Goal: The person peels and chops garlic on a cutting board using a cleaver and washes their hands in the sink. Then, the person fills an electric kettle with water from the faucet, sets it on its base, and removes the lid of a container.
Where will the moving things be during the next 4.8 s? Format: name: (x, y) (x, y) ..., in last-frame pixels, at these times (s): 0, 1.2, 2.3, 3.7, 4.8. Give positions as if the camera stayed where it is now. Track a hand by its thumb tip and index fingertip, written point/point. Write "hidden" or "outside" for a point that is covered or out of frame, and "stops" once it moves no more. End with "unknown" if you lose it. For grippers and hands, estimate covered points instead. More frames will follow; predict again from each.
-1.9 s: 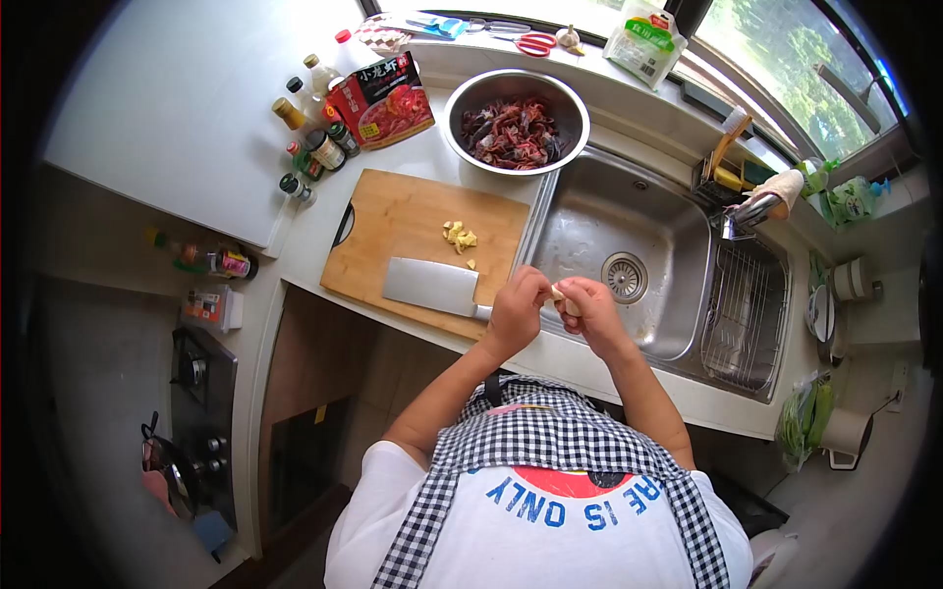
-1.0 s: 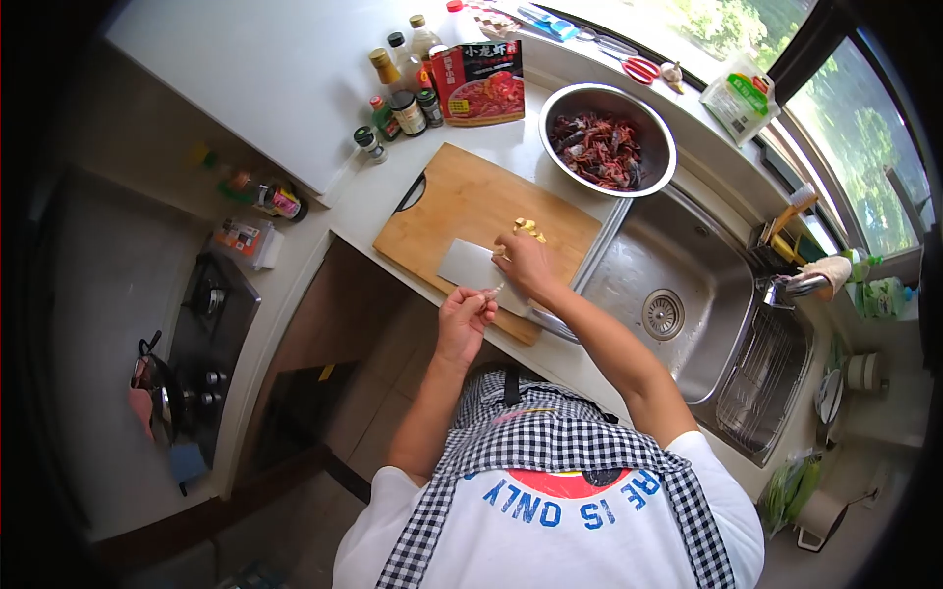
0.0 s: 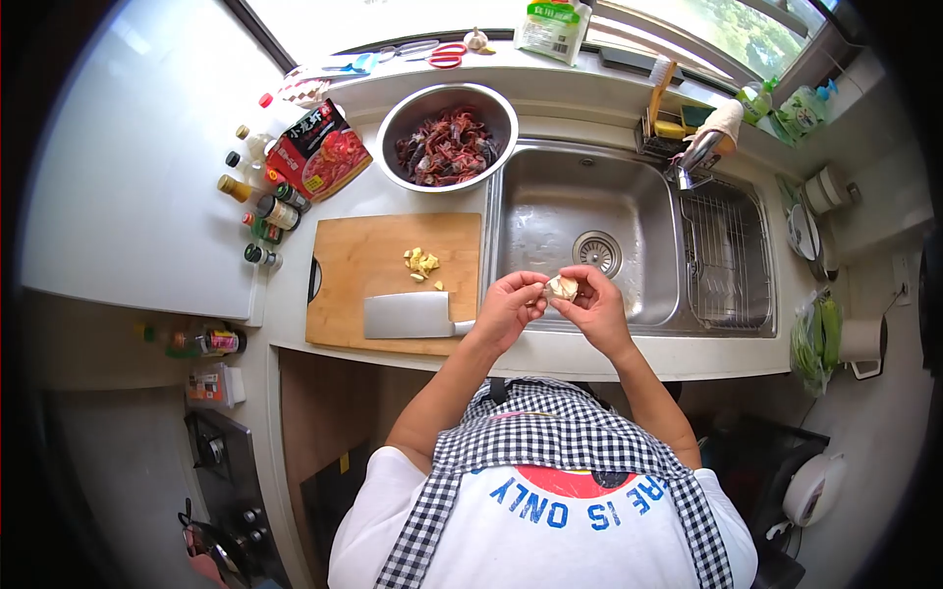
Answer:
steel cleaver: (413, 315) (413, 315) (454, 288) (462, 304) (437, 306)
partial garlic bulb: (561, 289) (415, 322) (415, 325) (411, 320) (419, 315)
left hand: (540, 284)/(546, 281) (412, 329)/(413, 326) (408, 330)/(408, 327) (414, 332)/(415, 320) (416, 322)/(408, 315)
right hand: (557, 300)/(561, 270) (416, 338)/(408, 312) (478, 340)/(487, 338) (495, 347)/(506, 343) (452, 313)/(469, 329)

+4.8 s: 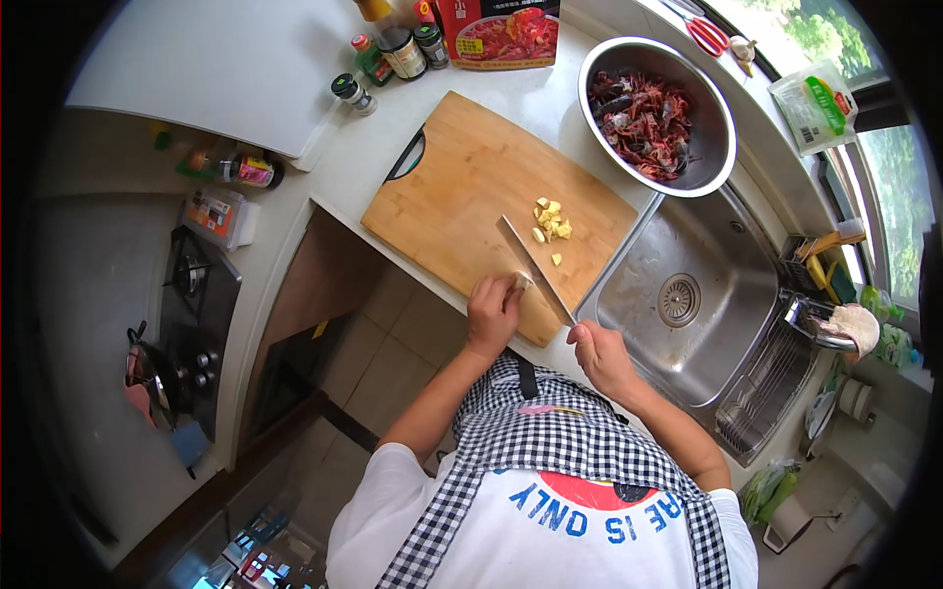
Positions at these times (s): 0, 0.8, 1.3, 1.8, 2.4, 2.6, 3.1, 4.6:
steel cleaver: (536, 271) (533, 270) (505, 246) (587, 268) (616, 323) (615, 328) (598, 338) (571, 485)
partial garlic bulb: (522, 281) (518, 286) (520, 302) (503, 297) (518, 291) stops
left hand: (516, 290)/(514, 279) (516, 294)/(516, 283) (516, 298)/(517, 290) (504, 279)/(496, 258) (518, 227)/(515, 224) (524, 286)/(521, 281) (533, 300)/(527, 296) (638, 421)/(635, 425)
right hand: (577, 325)/(575, 343) (572, 315)/(570, 341) (541, 298)/(546, 316) (614, 323)/(594, 345) (637, 380)/(614, 394) (632, 387)/(618, 401) (618, 396)/(626, 401) (551, 515)/(549, 520)

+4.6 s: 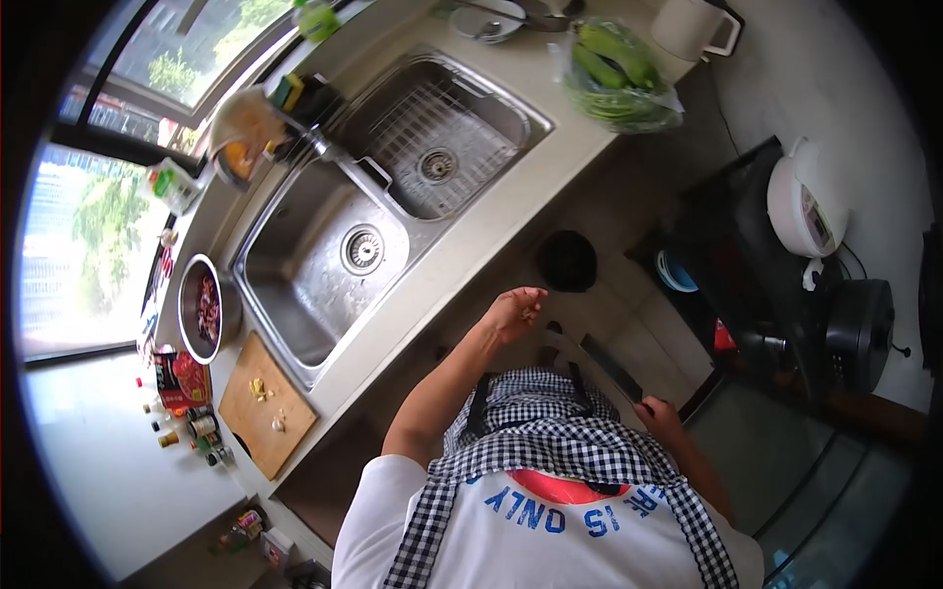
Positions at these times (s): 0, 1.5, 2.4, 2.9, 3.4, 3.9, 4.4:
steel cleaver: (613, 370) (543, 317) (337, 397) (346, 390) (364, 377) (394, 374) (348, 413)
left hand: (536, 289)/(542, 292) (463, 348)/(458, 336) (292, 430)/(279, 428) (325, 412)/(317, 416) (310, 404)/(308, 405) (312, 363)/(293, 344) (332, 415)/(327, 420)
right hand: (636, 408)/(645, 409) (592, 351)/(601, 344) (415, 410)/(415, 392) (426, 396)/(423, 379) (443, 387)/(442, 368) (457, 384)/(455, 361) (425, 391)/(422, 384)

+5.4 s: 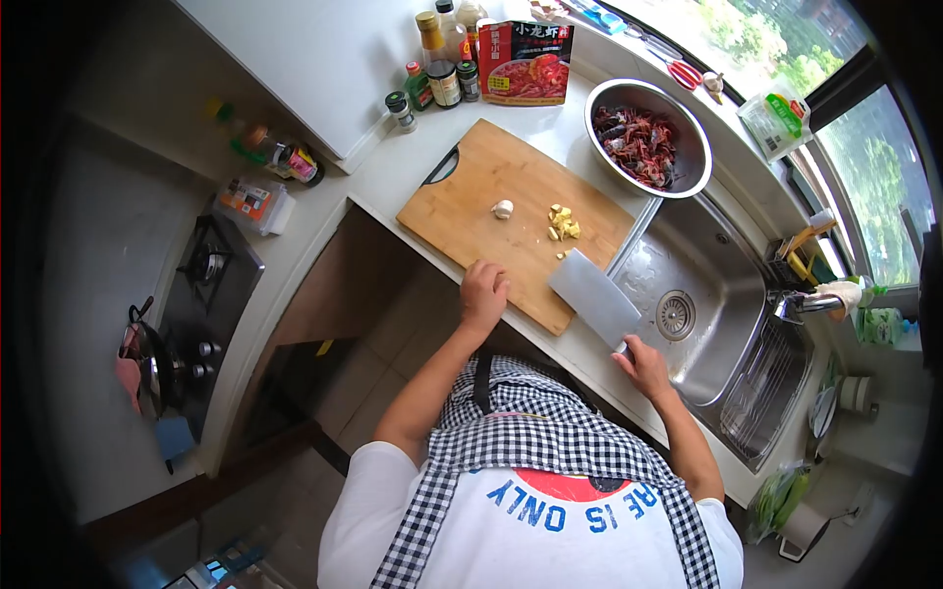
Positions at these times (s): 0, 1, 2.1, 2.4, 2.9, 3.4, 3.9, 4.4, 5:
steel cleaver: (597, 300) (611, 274) (588, 211) stops
small garlic clove: hidden (552, 282) hidden hidden (549, 275) (544, 272) stops
left hand: (505, 283)/(502, 272) (547, 282)/(552, 273) (555, 278)/(555, 272) (553, 278)/(554, 273) (544, 276)/(541, 272) (540, 273)/(537, 273) (535, 270)/(537, 270) stops
right hand: (613, 357)/(627, 340) (634, 336)/(631, 341) (563, 288)/(570, 278) (563, 291)/(569, 279) (559, 276)/(562, 270) (550, 275)/(556, 270) (547, 274)/(547, 271) stops

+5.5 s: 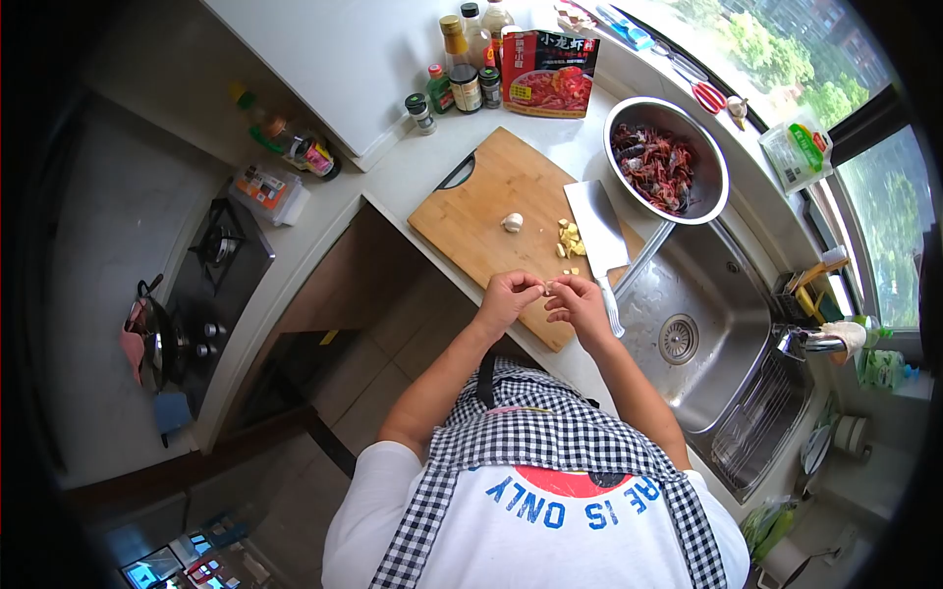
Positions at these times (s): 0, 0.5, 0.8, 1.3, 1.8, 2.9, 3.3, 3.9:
steel cleaver: (597, 231) (597, 231) (596, 228) (600, 244) (524, 252) (512, 266) (505, 265) (512, 263)
partial garlic bulb: (511, 222) (511, 222) (511, 222) (514, 220) (507, 262) stops
left hand: (542, 288)/(545, 286) (513, 276)/(512, 278) (492, 250)/(490, 250) (518, 229)/(512, 221) (484, 259)/(478, 249) (472, 266)/(468, 253) stops
right hand: (555, 284)/(547, 283) (573, 297)/(573, 285) (601, 305)/(612, 286) (600, 315)/(613, 312) (530, 336)/(547, 324) (500, 330)/(516, 341) (491, 329)/(512, 340) (497, 323)/(515, 338)

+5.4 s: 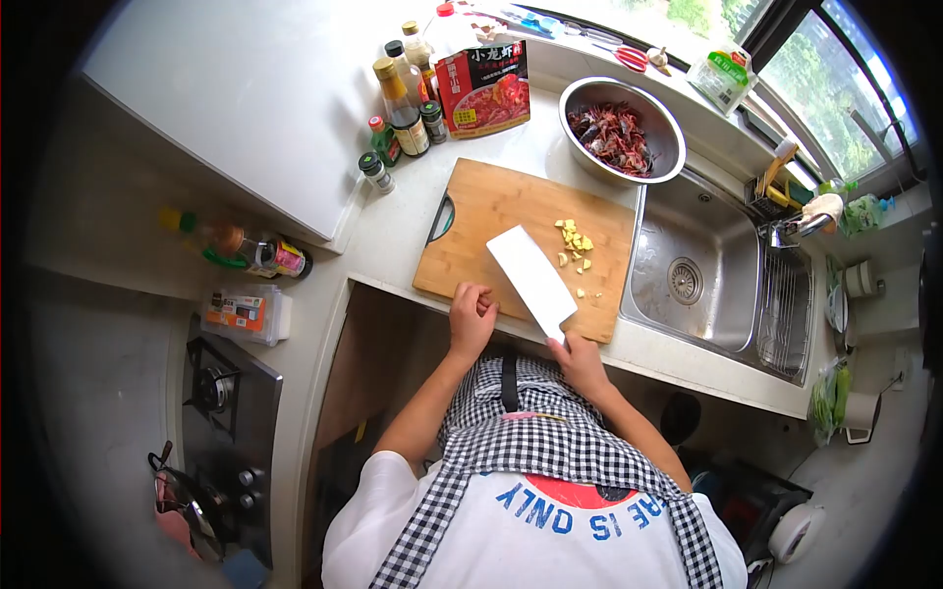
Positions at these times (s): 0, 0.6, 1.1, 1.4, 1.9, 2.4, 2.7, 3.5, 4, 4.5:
steel cleaver: (533, 280) (604, 221) stops
partial garlic bulb: (533, 284) (533, 284) (533, 279) (526, 271) (535, 262) (547, 263) (546, 263) (529, 270) stops
left hand: (494, 303)/(489, 293) (522, 288)/(515, 281) (521, 283)/(517, 282) (518, 278)/(517, 279) (533, 272)/(528, 271) (532, 269)/(531, 265) (536, 265)/(538, 267) (516, 265)/(522, 271) (523, 269)/(527, 275) (526, 277)/(529, 277)
right hand: (551, 342)/(566, 349) (616, 267)/(630, 277) (555, 298)/(562, 287) (554, 294)/(560, 279) (546, 270)/(546, 269) (555, 258)/(547, 252) (552, 263)/(547, 257) (544, 262)/(537, 259) stops

